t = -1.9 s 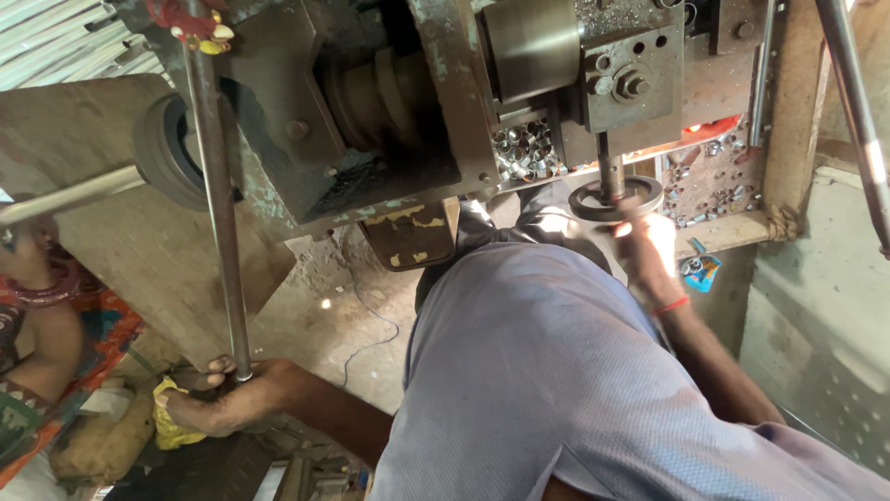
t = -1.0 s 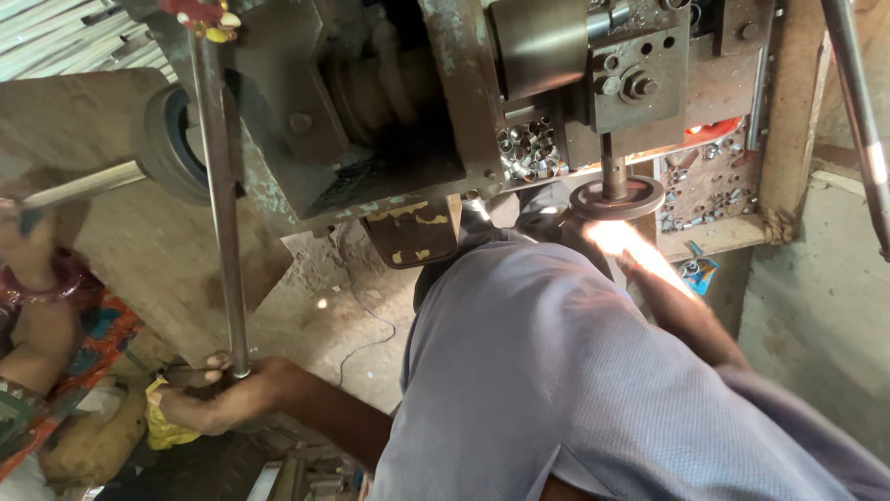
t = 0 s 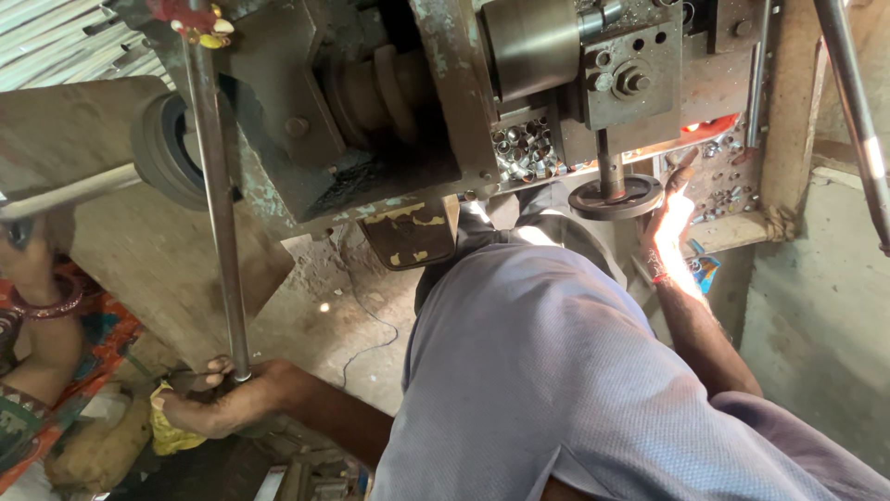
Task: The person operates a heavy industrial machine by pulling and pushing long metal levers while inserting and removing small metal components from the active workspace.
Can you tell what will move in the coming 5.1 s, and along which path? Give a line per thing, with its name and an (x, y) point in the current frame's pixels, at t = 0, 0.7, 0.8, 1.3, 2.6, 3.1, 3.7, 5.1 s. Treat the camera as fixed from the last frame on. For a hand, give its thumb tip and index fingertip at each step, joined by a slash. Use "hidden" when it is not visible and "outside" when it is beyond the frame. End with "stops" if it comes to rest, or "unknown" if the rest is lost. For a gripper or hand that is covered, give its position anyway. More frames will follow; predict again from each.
left hand: (197, 379)/(162, 401) (192, 385)/(158, 402) (207, 378)/(170, 401) (175, 414)/(159, 392) (211, 372)/(169, 403) (228, 365)/(186, 403) (189, 385)/(145, 412) (180, 405)/(156, 404)
right hand: (693, 160)/(648, 197) (616, 220)/(607, 224) (592, 230)/(589, 227) (605, 215)/(588, 213) (579, 205)/(585, 225) (592, 213)/(586, 207) (608, 204)/(609, 200) (626, 212)/(612, 205)

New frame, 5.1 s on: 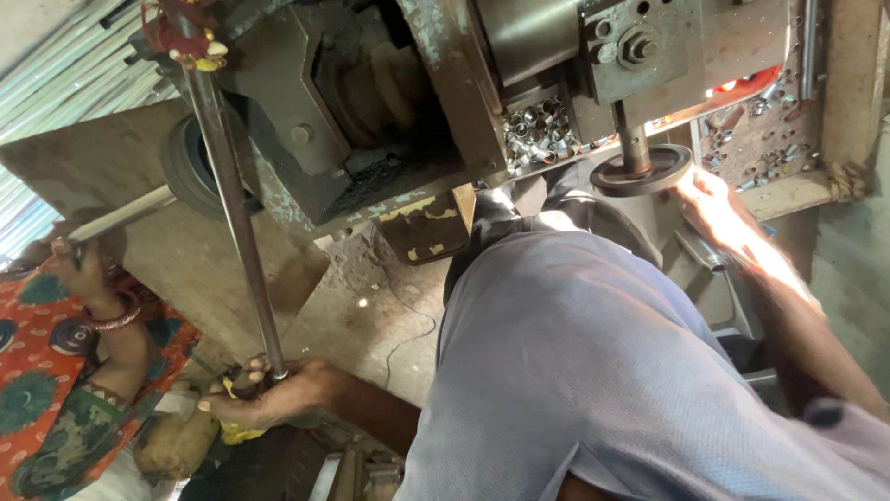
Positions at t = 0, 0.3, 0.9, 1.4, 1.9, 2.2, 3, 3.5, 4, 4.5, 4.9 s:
left hand: (219, 403)/(201, 403) (272, 368)/(236, 405) (201, 410)/(211, 381) (199, 411)/(210, 380) (219, 394)/(209, 386) (230, 383)/(202, 401) (241, 363)/(194, 412) (244, 362)/(197, 410) (244, 363)/(198, 407) (247, 364)/(205, 409) (230, 380)/(193, 416)
right hand: (647, 188)/(633, 182) (605, 184)/(592, 174) (615, 194)/(612, 190) (718, 131)/(680, 165) (604, 192)/(611, 186) (636, 204)/(623, 200) (617, 196)/(613, 180) (719, 124)/(687, 174) (669, 152)/(657, 192) (626, 209)/(614, 210) (586, 197)/(581, 182)

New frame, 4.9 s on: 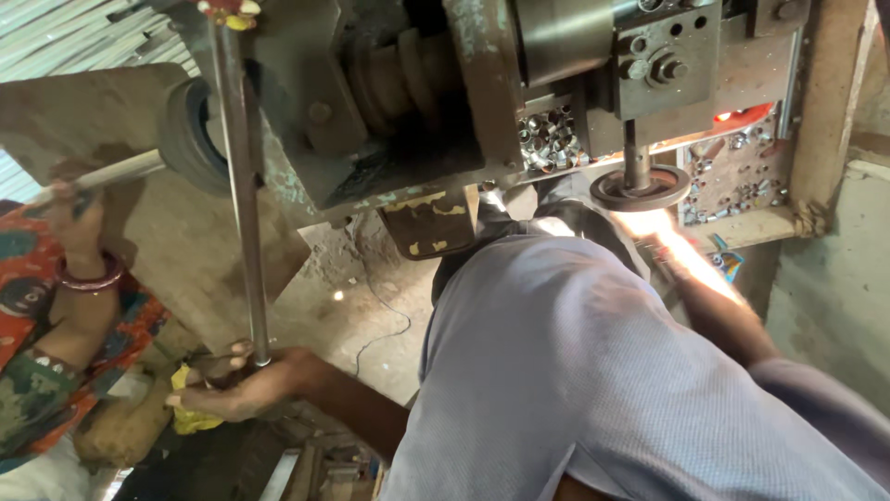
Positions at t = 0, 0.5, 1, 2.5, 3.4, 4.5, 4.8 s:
left hand: (216, 363)/(171, 399) (232, 347)/(179, 397) (235, 346)/(180, 394) (176, 401)/(196, 362) (228, 368)/(180, 393) (178, 404)/(212, 372) (171, 407)/(216, 372)
right hand: (592, 207)/(588, 192) (623, 206)/(625, 219) (728, 146)/(683, 183) (641, 195)/(632, 185) (734, 156)/(689, 191) (610, 215)/(599, 206) (626, 203)/(634, 185)

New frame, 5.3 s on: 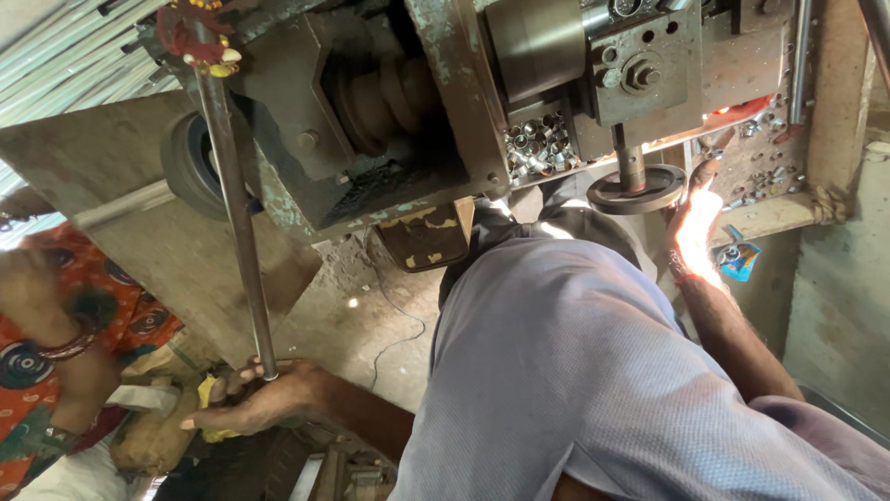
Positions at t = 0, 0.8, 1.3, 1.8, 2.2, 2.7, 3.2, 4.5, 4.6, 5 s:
long steel lever with red garland: (238, 213) (238, 208) (251, 232) (250, 221) (237, 214) (236, 213) (238, 214) (323, 240) (344, 265) (364, 311)
round metal handwheel: (636, 188) (636, 191) (616, 201) (621, 197) (639, 190) (638, 188) (638, 189) (654, 212) (653, 217) (646, 232)
left hand: (181, 425)/(227, 390) (183, 428)/(223, 387) (182, 430)/(220, 396) (191, 437)/(229, 397) (180, 428)/(217, 389) (185, 425)/(221, 387) (185, 427)/(223, 388) (397, 373)/(371, 361) (417, 379)/(383, 366) (423, 390)/(375, 376)
right hand: (719, 153)/(676, 197) (731, 150)/(679, 192) (619, 200)/(617, 201) (598, 199)/(589, 195) (636, 194)/(628, 197) (715, 150)/(674, 194) (691, 163)/(664, 198) (640, 225)/(630, 212) (666, 230)/(661, 215) (720, 140)/(777, 30)

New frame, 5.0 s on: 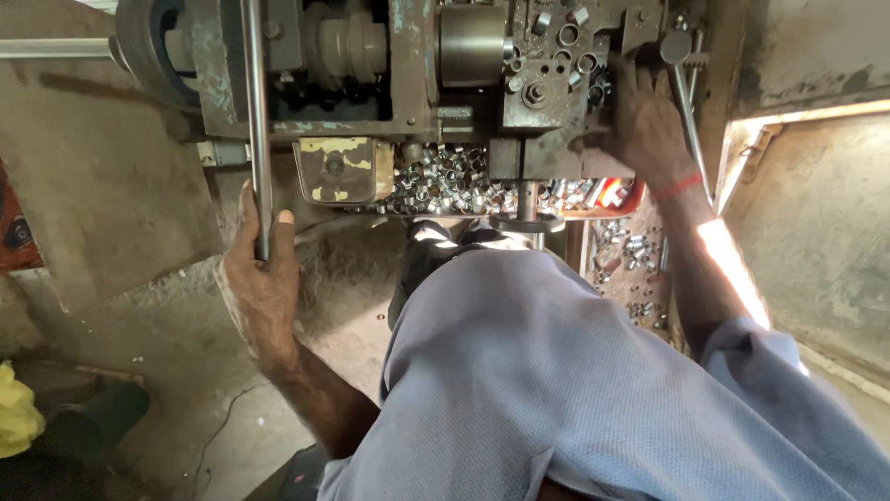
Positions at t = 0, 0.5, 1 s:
long steel lever with red garland: (259, 104) (247, 116) (246, 134)
right hand: (578, 146)/(615, 66) (572, 77)/outside (537, 51)/(522, 22)

